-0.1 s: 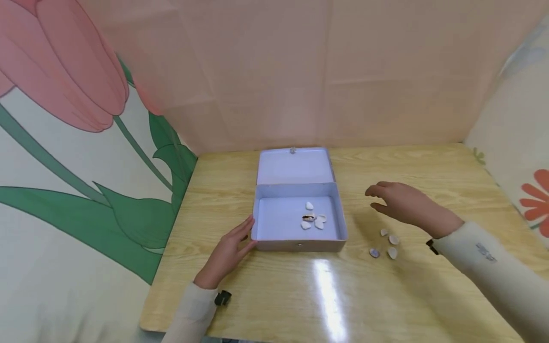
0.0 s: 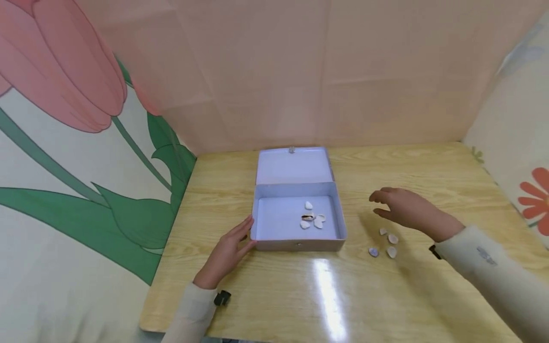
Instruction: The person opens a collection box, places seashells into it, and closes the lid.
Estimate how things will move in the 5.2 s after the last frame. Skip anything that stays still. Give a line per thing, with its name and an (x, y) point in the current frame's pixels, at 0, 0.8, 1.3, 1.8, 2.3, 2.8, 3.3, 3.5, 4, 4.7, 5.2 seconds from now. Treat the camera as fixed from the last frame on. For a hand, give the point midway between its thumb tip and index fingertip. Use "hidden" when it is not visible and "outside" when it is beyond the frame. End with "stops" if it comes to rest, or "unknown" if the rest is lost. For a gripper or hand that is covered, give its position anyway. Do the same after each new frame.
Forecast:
tiny beige seashell: (383, 231) (383, 229) (383, 229) (381, 228) (354, 196) (307, 202) (300, 214) (297, 219) stops
right hand: (384, 209) (391, 233) (391, 232) (389, 230) (362, 201) (316, 205) (308, 210) (315, 207) (364, 204) (399, 234) (401, 241)

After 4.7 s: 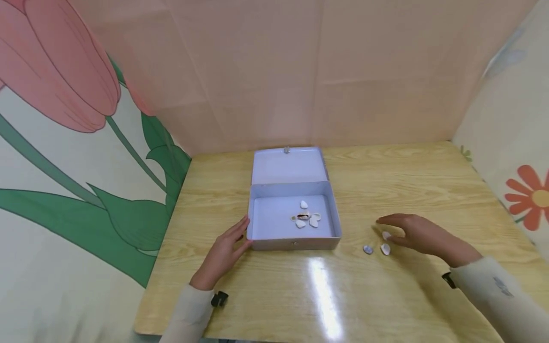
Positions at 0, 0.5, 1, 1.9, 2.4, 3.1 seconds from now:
round white seashell: (386, 235) (387, 234) (386, 236) (386, 234) (383, 225) (356, 204)
right hand: (392, 231) (394, 238) (395, 240) (394, 239) (391, 228) (366, 208)

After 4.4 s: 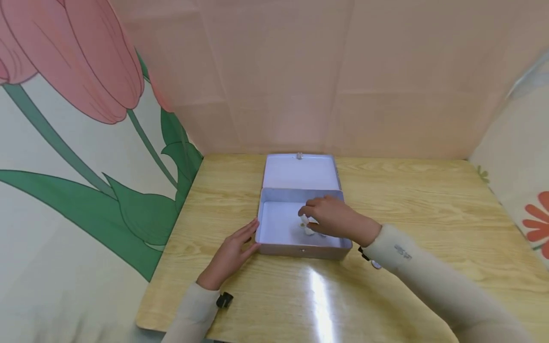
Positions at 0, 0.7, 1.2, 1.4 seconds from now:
round white seashell: (304, 219) (304, 223) (312, 222) (316, 221)
right hand: (315, 222) (314, 226) (318, 226) (338, 221)

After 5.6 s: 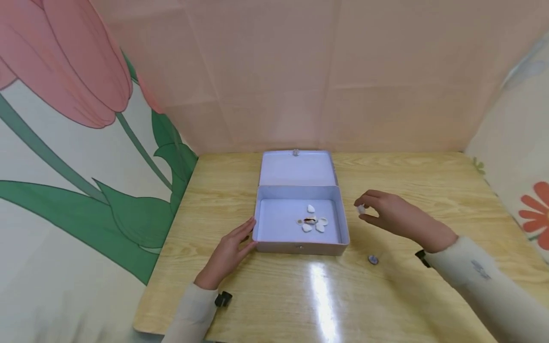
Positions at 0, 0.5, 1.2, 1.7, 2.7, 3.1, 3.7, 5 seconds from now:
oval white seashell: (361, 209) (331, 209) (313, 210) (308, 217) hidden hidden (321, 236) (321, 236)
right hand: (368, 215) (338, 215) (320, 216) (316, 221) (321, 225) (355, 219) (375, 250) (376, 260)

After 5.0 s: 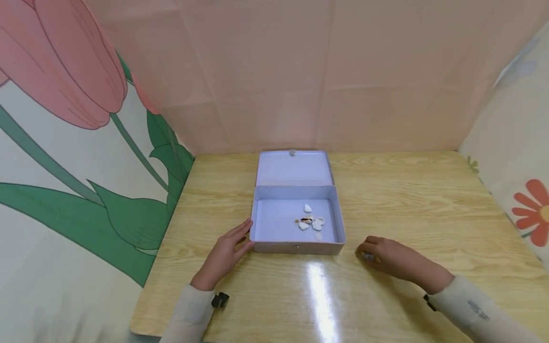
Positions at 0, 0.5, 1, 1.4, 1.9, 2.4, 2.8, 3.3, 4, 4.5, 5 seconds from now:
blue-grey seashell: (368, 256) (368, 255) (363, 234) (347, 211) (317, 204) (301, 202) (299, 206) (296, 210) (296, 214) (291, 238) (291, 238)
right hand: (373, 259) (374, 259) (371, 238) (356, 215) (324, 208) (308, 207) (306, 209) (302, 214) (303, 218) (311, 219) (335, 217)

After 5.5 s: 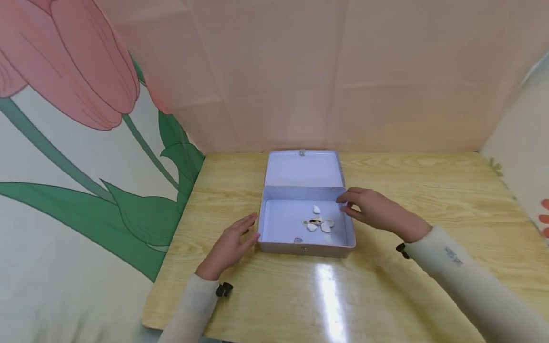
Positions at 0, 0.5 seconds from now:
left hand: (268, 224) (266, 182)
right hand: (350, 208) (360, 169)

